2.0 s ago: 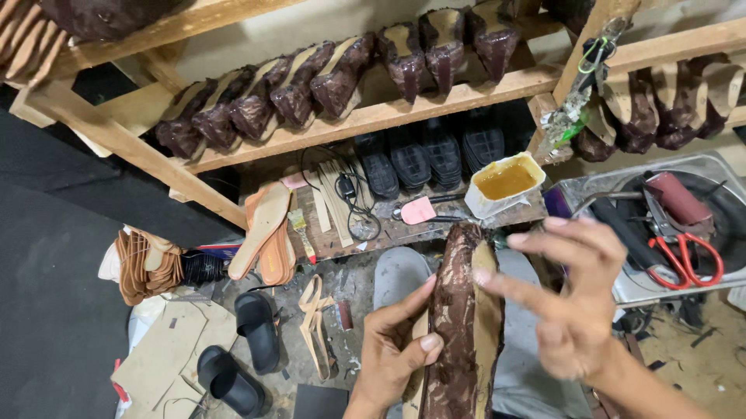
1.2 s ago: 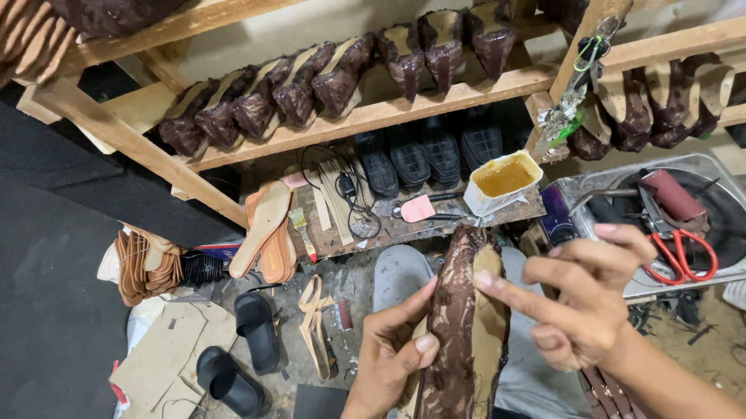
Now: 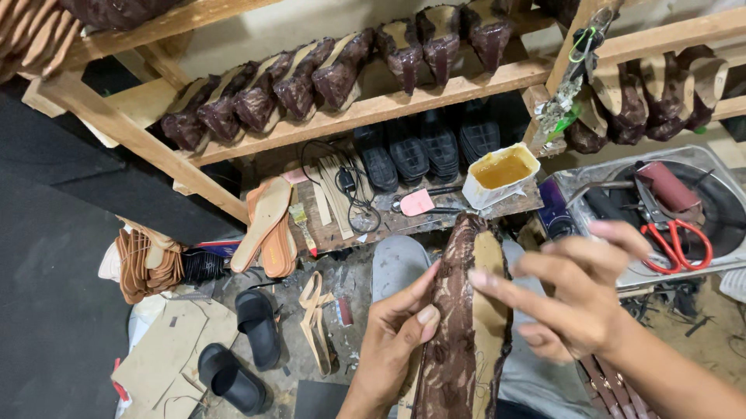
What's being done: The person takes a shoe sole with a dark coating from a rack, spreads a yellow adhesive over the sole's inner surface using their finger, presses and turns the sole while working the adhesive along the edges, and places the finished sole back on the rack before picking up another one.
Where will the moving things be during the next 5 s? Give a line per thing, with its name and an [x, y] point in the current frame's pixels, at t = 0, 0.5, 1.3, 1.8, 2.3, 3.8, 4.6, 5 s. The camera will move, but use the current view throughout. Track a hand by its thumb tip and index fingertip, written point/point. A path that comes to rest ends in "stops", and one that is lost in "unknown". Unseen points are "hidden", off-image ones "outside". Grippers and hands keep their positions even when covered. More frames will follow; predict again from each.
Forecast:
dark brown coated shoe sole with tan center: [464, 324] [466, 339] [463, 354] [432, 316] [432, 288] [471, 313] [471, 322] [474, 320]
left hand: [437, 313]/[437, 265] [437, 319]/[444, 273] [427, 336]/[437, 292] [388, 302]/[420, 281] [395, 268]/[412, 248] [435, 298]/[452, 253] [435, 305]/[451, 258] [441, 306]/[453, 256]
right hand: [522, 331]/[483, 280] [523, 361]/[484, 307] [506, 325]/[473, 284] [531, 175]/[520, 148] [528, 179]/[503, 164] [528, 311]/[492, 257] [535, 346]/[495, 295] [531, 372]/[495, 327]

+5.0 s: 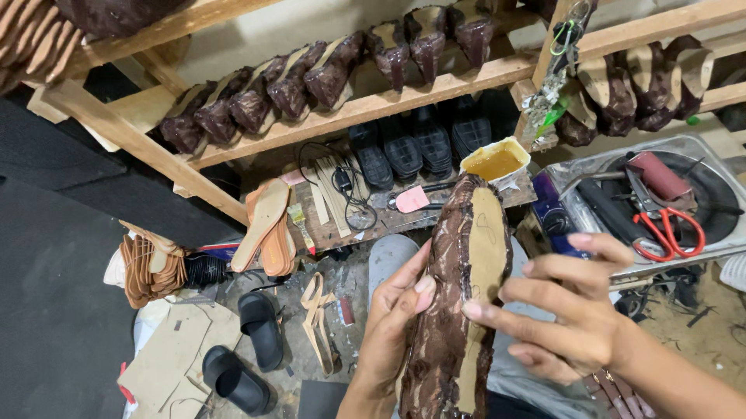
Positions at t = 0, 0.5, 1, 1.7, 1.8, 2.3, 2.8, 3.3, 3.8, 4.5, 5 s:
dark brown coated shoe sole with tan center: [459, 300] [461, 296] [459, 294] [452, 278] [451, 277] [428, 265] [424, 248] [441, 257] [449, 270] stops
left hand: [425, 286]/[439, 242] [420, 285]/[437, 241] [417, 287]/[435, 240] [419, 271]/[432, 237] [417, 268]/[433, 236] [387, 259]/[411, 246] [384, 243]/[404, 219] [410, 260]/[413, 224] [413, 274]/[420, 230] [408, 276]/[423, 226] [420, 278]/[423, 228]
right hand: [509, 343]/[475, 303] [501, 342]/[474, 305] [506, 325]/[473, 290] [488, 276]/[461, 242] [486, 257]/[458, 229] [516, 172]/[495, 149] [512, 178]/[490, 170] [482, 267]/[448, 230] [486, 305]/[456, 259] [497, 327]/[461, 283] [492, 343]/[465, 303]

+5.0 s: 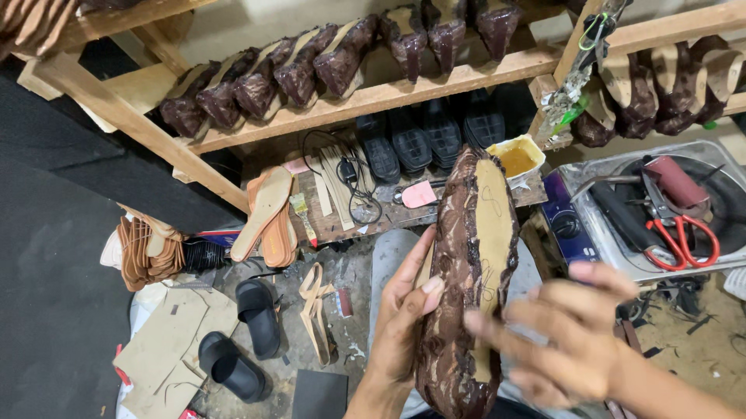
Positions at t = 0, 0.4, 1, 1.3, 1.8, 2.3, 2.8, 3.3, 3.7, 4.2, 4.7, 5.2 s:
dark brown coated shoe sole with tan center: [467, 280] [467, 280] [461, 274] [458, 249] [430, 249] [433, 238] [449, 254] [456, 266] [460, 273] stops
left hand: [434, 286]/[436, 230] [428, 286]/[435, 228] [428, 277]/[439, 225] [397, 265]/[425, 222] [426, 283]/[402, 242] [445, 282]/[411, 240] [456, 302]/[430, 265] [458, 312]/[438, 281] [462, 318]/[443, 289] [464, 328]/[444, 297] [458, 326]/[444, 300] [453, 318]/[443, 287]
right hand: [509, 360]/[481, 315] [513, 361]/[478, 322] [509, 275]/[482, 243] [513, 202]/[521, 161] [527, 173]/[506, 154] [513, 202]/[496, 186] [503, 264]/[475, 224] [511, 324]/[472, 282] [518, 330]/[480, 288] [519, 344]/[481, 311] [520, 298]/[482, 272] [518, 278]/[482, 252]

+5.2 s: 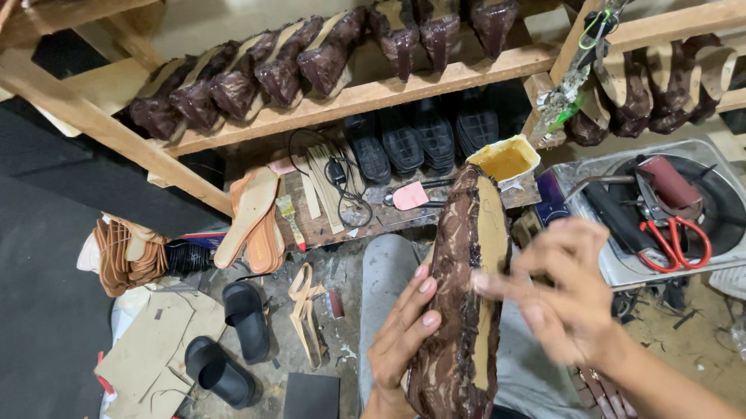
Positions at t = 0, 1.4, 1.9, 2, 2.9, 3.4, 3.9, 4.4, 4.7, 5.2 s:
dark brown coated shoe sole with tan center: [463, 296] [449, 254] [454, 278] [451, 278] [460, 268] [429, 257] [416, 245] [429, 247] [438, 248] [449, 265]
left hand: [451, 340]/[440, 307] [457, 295]/[435, 260] [455, 318]/[438, 287] [454, 319]/[437, 287] [463, 307]/[446, 270] [436, 293]/[399, 252] [420, 278]/[392, 246] [431, 278]/[412, 250] [441, 280]/[425, 255] [455, 303]/[440, 273]
right hand: [521, 301]/[482, 271] [512, 322]/[461, 274] [517, 332]/[478, 293] [525, 350]/[480, 308] [533, 346]/[490, 300] [529, 309]/[481, 278] [524, 181]/[504, 166] [526, 179]/[514, 175] [503, 294]/[469, 246] [541, 332]/[483, 295]

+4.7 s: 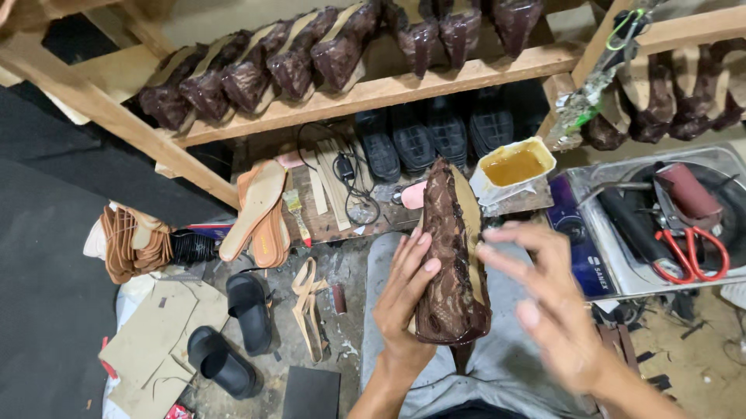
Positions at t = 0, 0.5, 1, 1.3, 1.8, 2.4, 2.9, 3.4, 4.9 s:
dark brown coated shoe sole with tan center: [451, 254] [463, 272] [465, 281] [466, 283] [470, 288] [472, 290] [474, 293] [478, 302] [485, 341]
left hand: [453, 286]/[438, 260] [467, 311]/[453, 281] [467, 319]/[453, 289] [468, 321]/[454, 291] [470, 325]/[458, 294] [473, 328]/[457, 291] [474, 328]/[460, 290] [478, 334]/[464, 287] [491, 384]/[479, 301]
right hand: [520, 306]/[485, 253] [562, 350]/[499, 307] [554, 369]/[496, 314] [560, 371]/[501, 318] [548, 347]/[503, 305] [548, 366]/[500, 311] [537, 357]/[502, 309] [552, 377]/[497, 327] [545, 377]/[496, 316]

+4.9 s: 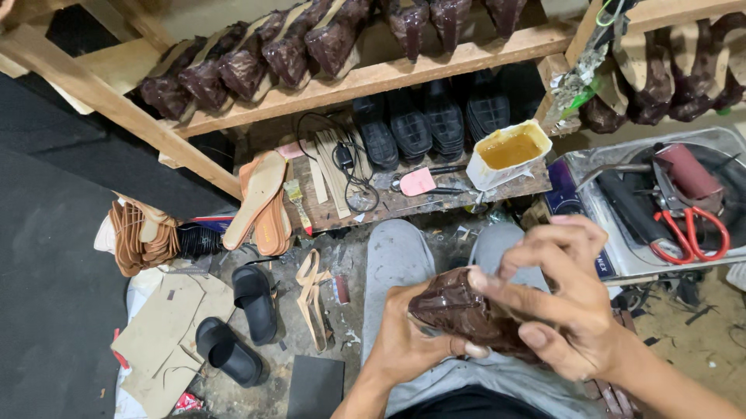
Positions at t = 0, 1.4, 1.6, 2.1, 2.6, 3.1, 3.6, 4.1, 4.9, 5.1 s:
dark brown coated shoe sole with tan center: [476, 312] [457, 318] [454, 315] [436, 294] [422, 296] [444, 299] [442, 306] [438, 302] [423, 297] [430, 292]
left hand: [480, 352]/[470, 274] [427, 287]/[432, 262] [422, 281]/[429, 259] [392, 243]/[436, 240] [391, 247]/[442, 253] [406, 263]/[409, 215] [410, 272]/[401, 223] [407, 268]/[397, 225] [384, 255]/[398, 234] [393, 253]/[403, 223]
right hand: [526, 334]/[482, 282] [486, 296]/[466, 245] [471, 293]/[456, 248] [528, 136]/[525, 139] [505, 148]/[524, 155] [458, 270]/[450, 213] [473, 281]/[459, 218] [453, 271]/[443, 227] [498, 153]/[518, 155] [498, 211]/[481, 186]

